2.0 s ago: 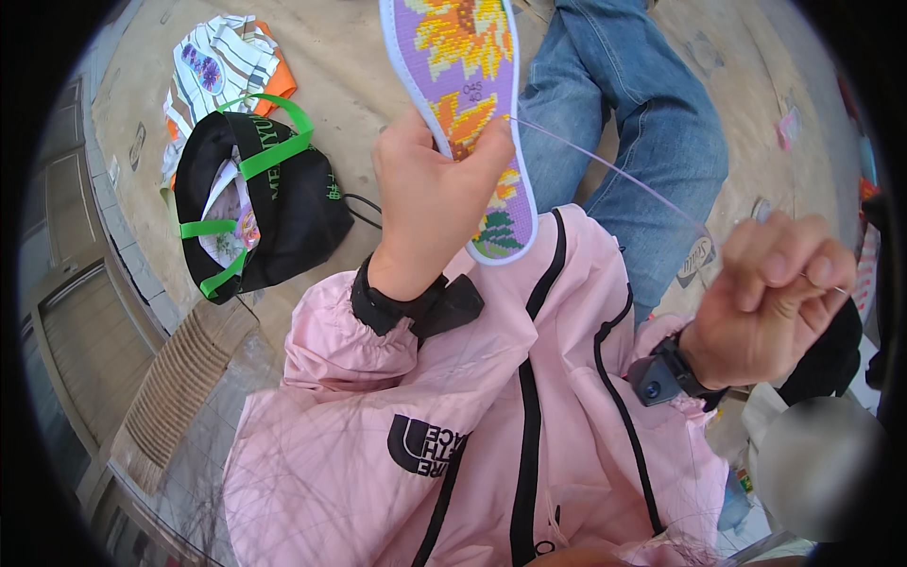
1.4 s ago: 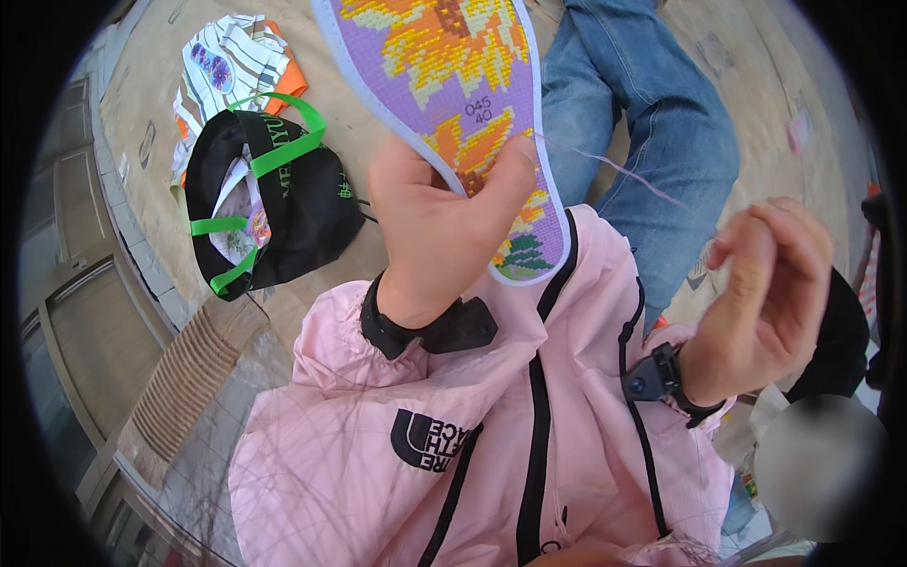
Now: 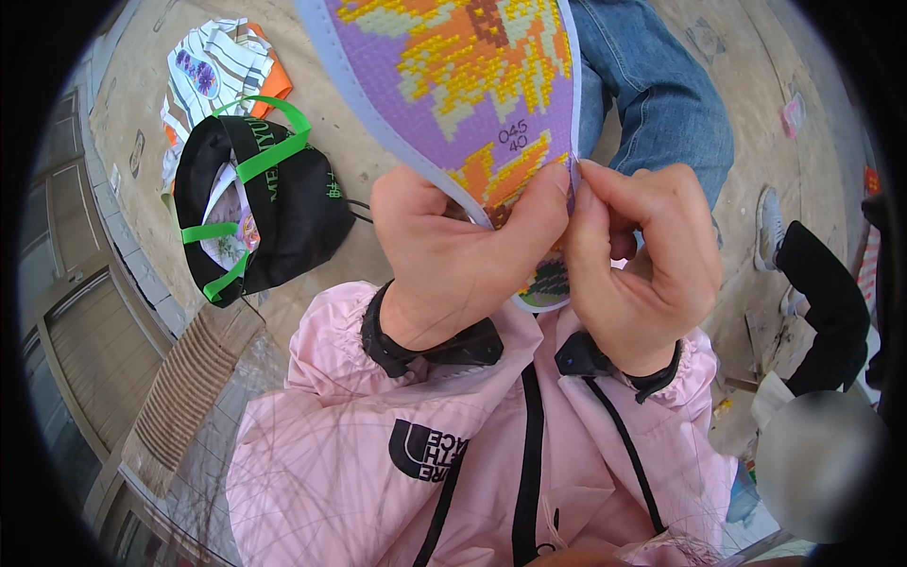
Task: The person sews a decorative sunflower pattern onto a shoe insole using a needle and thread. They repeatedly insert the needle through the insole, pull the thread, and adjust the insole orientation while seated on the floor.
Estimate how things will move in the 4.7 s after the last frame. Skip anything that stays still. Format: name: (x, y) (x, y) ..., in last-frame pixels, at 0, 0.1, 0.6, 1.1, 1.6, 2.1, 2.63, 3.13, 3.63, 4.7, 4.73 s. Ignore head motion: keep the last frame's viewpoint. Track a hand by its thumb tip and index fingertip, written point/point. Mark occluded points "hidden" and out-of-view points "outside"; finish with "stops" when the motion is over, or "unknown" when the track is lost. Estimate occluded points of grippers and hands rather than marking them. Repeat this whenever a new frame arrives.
purple sunflower-pattern insole: (497, 128) (497, 128) (620, 123) (564, 120) (522, 110) (464, 96) (525, 120) (527, 125) (538, 130) (536, 138) (536, 138)
sewing needle with lilac thread: (575, 163) (576, 163) (638, 145) (685, 133) (720, 126) (809, 187) (614, 181) hidden hidden hidden hidden
left hand: (556, 178)/(547, 158) (558, 176)/(549, 157) (543, 173)/(549, 155) (557, 177)/(557, 147) (570, 183)/(564, 139) (484, 151)/(500, 110) (572, 196)/(566, 143) (574, 206)/(571, 154) (572, 206)/(582, 158) (570, 214)/(577, 155) (571, 213)/(578, 155)
right hand: (590, 188)/(596, 174) (591, 189)/(597, 174) (598, 172)/(601, 166) (599, 150)/(589, 147) (741, 116)/(739, 130) (812, 172)/(805, 171) (620, 186)/(616, 172) (588, 194)/(593, 178) (592, 191)/(601, 194) (583, 196)/(594, 189) (583, 195)/(593, 189)

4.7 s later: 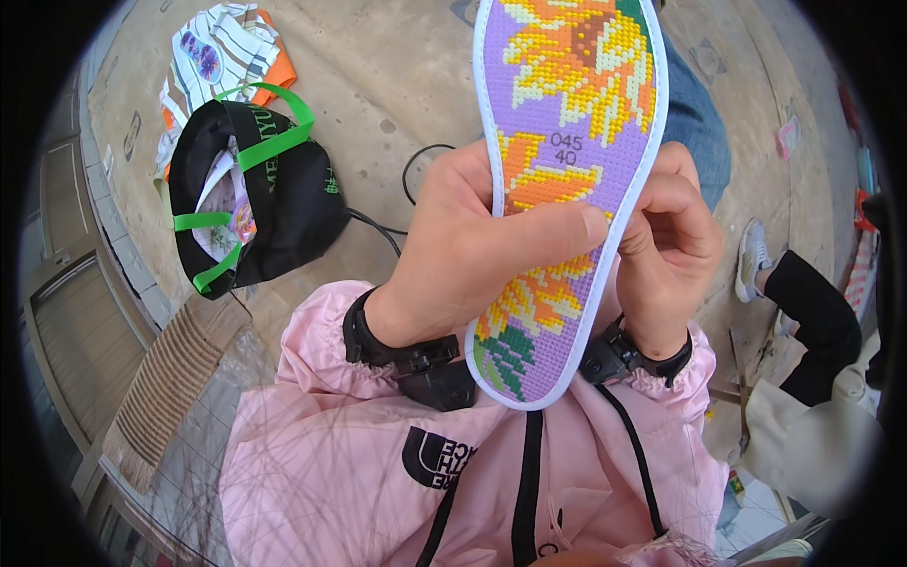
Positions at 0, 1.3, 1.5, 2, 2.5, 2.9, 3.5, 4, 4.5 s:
purple sunflower-pattern insole: (564, 149) (578, 161) (582, 167) (572, 160) (567, 152) (568, 152) (575, 162) (576, 167) (569, 151)
left hand: (594, 224)/(600, 169) (595, 228)/(614, 180) (595, 236)/(616, 186) (593, 237)/(606, 175) (593, 231)/(602, 169) (595, 229)/(606, 174) (598, 233)/(612, 188) (595, 237)/(611, 192) (590, 211)/(605, 170)
right hand: (599, 207)/(609, 201) (601, 222)/(606, 213) (607, 229)/(608, 218) (603, 219)/(612, 205) (601, 211)/(609, 207) (603, 217)/(615, 212) (606, 214)/(615, 218) (602, 217)/(610, 219) (591, 197)/(599, 191)

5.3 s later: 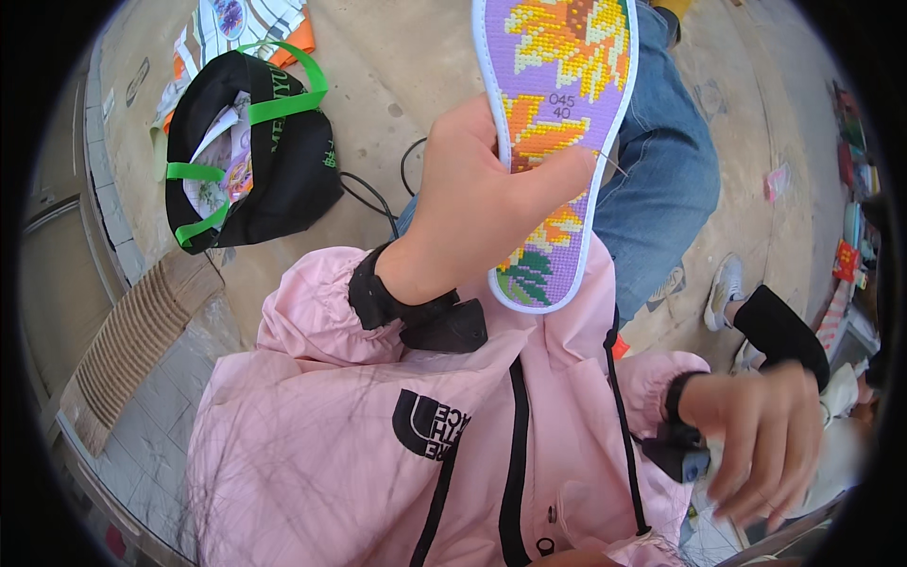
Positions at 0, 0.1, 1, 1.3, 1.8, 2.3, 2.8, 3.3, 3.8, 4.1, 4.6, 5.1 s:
purple sunflower-pattern insole: (558, 106) (559, 114) (458, 83) (483, 113) (498, 119) (507, 120) (547, 167) (502, 254) (556, 138) (565, 147) (541, 113) (574, 144)
sewing needle with lilac thread: (614, 164) (612, 170) (729, 246) (578, 161) (585, 164) (585, 165) (587, 167) (590, 169) (625, 152) (642, 145) (761, 232) hidden
left hand: (584, 158)/(582, 130) (583, 165)/(582, 138) (516, 111)/(497, 87) (563, 154)/(538, 104) (567, 156)/(551, 114) (566, 162)/(552, 113) (555, 166)/(547, 139) (571, 208)/(568, 174) (590, 205)/(596, 160) (602, 206)/(607, 166) (579, 161)/(582, 139) (607, 205)/(611, 178)
right hand: (763, 358)/(778, 336) (655, 220)/(669, 206) (757, 249)/(768, 239) (589, 188)/(605, 176) (596, 189)/(607, 181) (601, 181)/(604, 178) (589, 159)/(600, 156) (607, 193)/(605, 179) (613, 152)/(589, 162) (657, 126)/(645, 141) (762, 212)/(756, 212) (613, 208)/(618, 194)

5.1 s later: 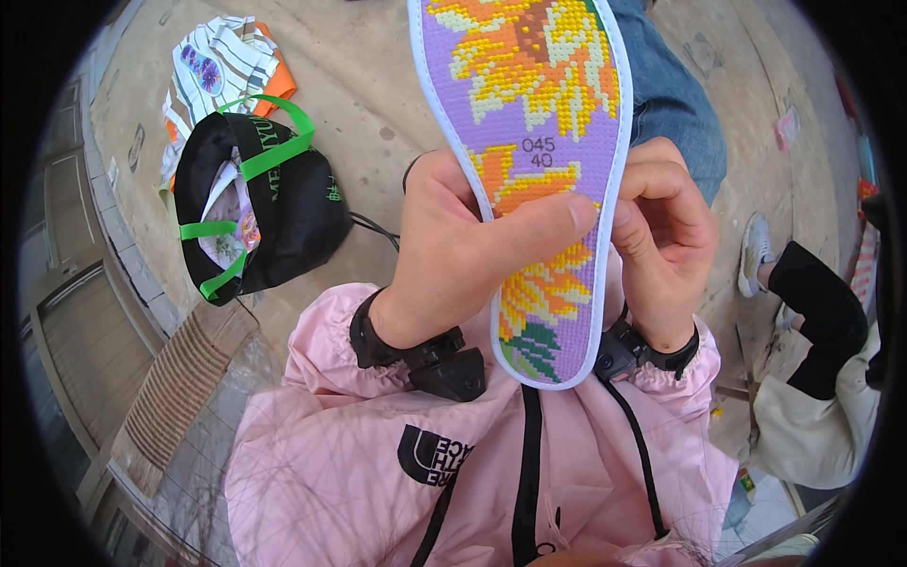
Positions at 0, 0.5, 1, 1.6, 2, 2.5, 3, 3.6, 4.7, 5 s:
purple sunflower-pattern insole: (536, 150) (545, 160) (548, 164) (541, 154) (525, 132) (404, 97) (462, 131) (474, 133) (589, 254) (541, 280)
sewing needle with lilac thread: hidden hidden hidden (597, 212) (587, 173) (857, 323) (554, 155) (561, 160) (580, 161) (585, 161)
left hand: (580, 211)/(585, 177) (575, 217)/(588, 181) (580, 222)/(591, 185) (579, 209)/(584, 159) (564, 175)/(558, 132) (451, 107)/(436, 93) (536, 161)/(510, 120) (542, 168)/(523, 134) (565, 195)/(549, 162) (569, 219)/(553, 178)
right hand: (598, 207)/(602, 190) (597, 214)/(602, 205) (593, 215)/(603, 209) (593, 201)/(602, 175) (594, 181)/(608, 159) (864, 327)/(849, 328) (576, 188)/(580, 171) (581, 189)/(585, 176) (569, 178)/(584, 154) (579, 174)/(608, 157)

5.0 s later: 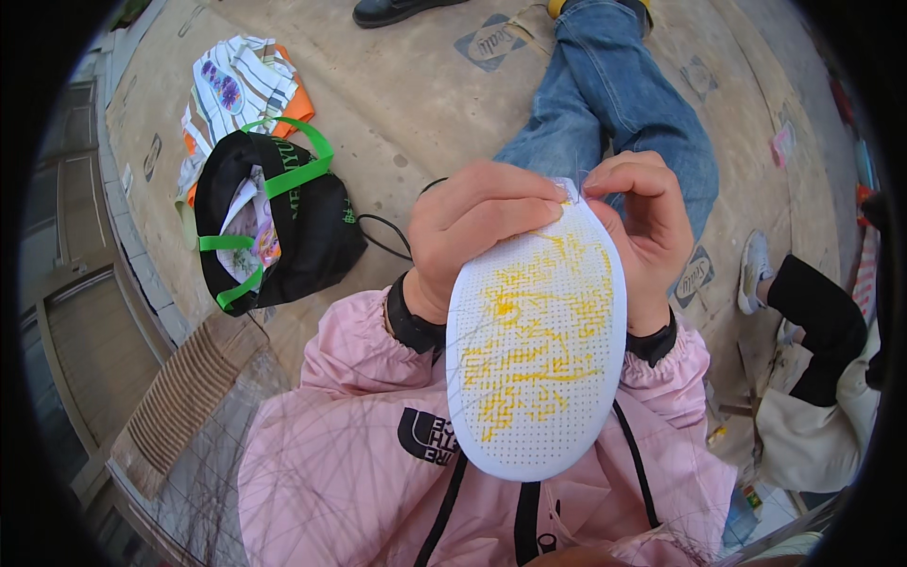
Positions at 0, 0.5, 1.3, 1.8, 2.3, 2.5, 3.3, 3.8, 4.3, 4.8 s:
purple sunflower-pattern insole: (541, 291) (519, 186) (526, 168) (531, 177) (527, 179) (522, 179) (539, 187) (542, 193) (551, 197) (542, 178)
sewing needle with lilac thread: (578, 187) (595, 189) (619, 192) (599, 219) (594, 221) (593, 220) hidden hidden (585, 255) (588, 229)
left hand: (565, 238)/(550, 202) (567, 249)/(557, 195) (564, 214)/(562, 172) (565, 216)/(569, 186) (564, 219)/(565, 186) (558, 219)/(562, 182) (562, 224)/(574, 190) (566, 231)/(576, 193) (566, 240)/(586, 191) (565, 213)/(573, 175)
right hand: (574, 199)/(598, 183) (616, 172)/(603, 201) (634, 199)/(630, 187) (593, 221)/(595, 208) (594, 218)/(593, 208) (584, 219)/(588, 211) (577, 229)/(590, 224) (573, 234)/(584, 227) (577, 243)/(584, 231) (571, 222)/(581, 201)

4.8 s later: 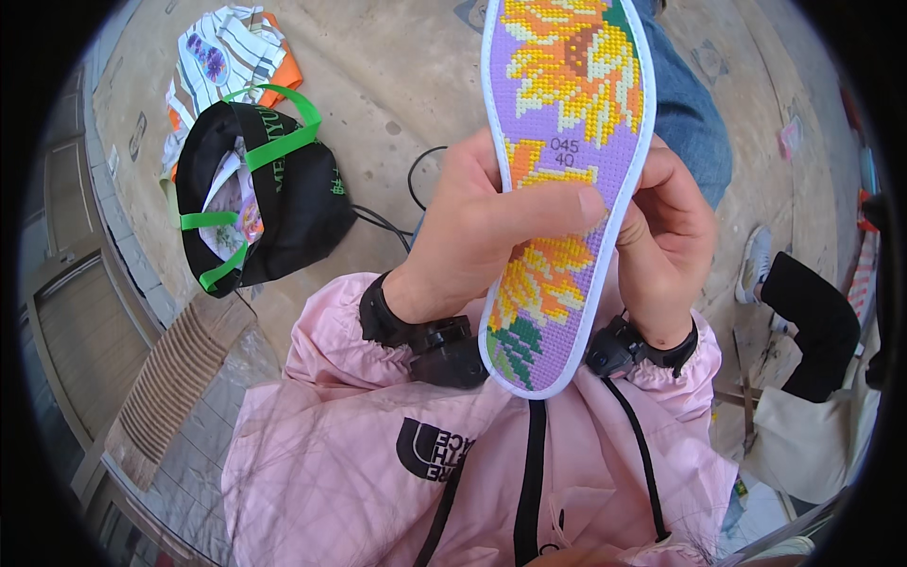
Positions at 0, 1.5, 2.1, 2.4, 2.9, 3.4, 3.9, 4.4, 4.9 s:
purple sunflower-pattern insole: (563, 152) (542, 115) (538, 115) (539, 116) (518, 112) (524, 115) (556, 132) (559, 129) (464, 84)
sewing needle with lilac thread: (609, 213) (598, 163) (594, 162) (595, 163) (574, 153) (579, 160) (592, 169) (602, 169) (802, 243)
left hand: (589, 194)/(596, 151) (579, 151)/(570, 111) (576, 150)/(569, 115) (576, 150)/(570, 116) (559, 143)/(551, 112) (562, 149)/(559, 116) (583, 175)/(580, 133) (584, 170)/(576, 126) (494, 109)/(479, 84)
right hand: (591, 203)/(603, 181) (677, 545)/(678, 566) outside outside (679, 219)/(655, 211) (649, 210)/(636, 207) (609, 169)/(615, 161) (612, 173)/(627, 167) (804, 258)/(798, 248)

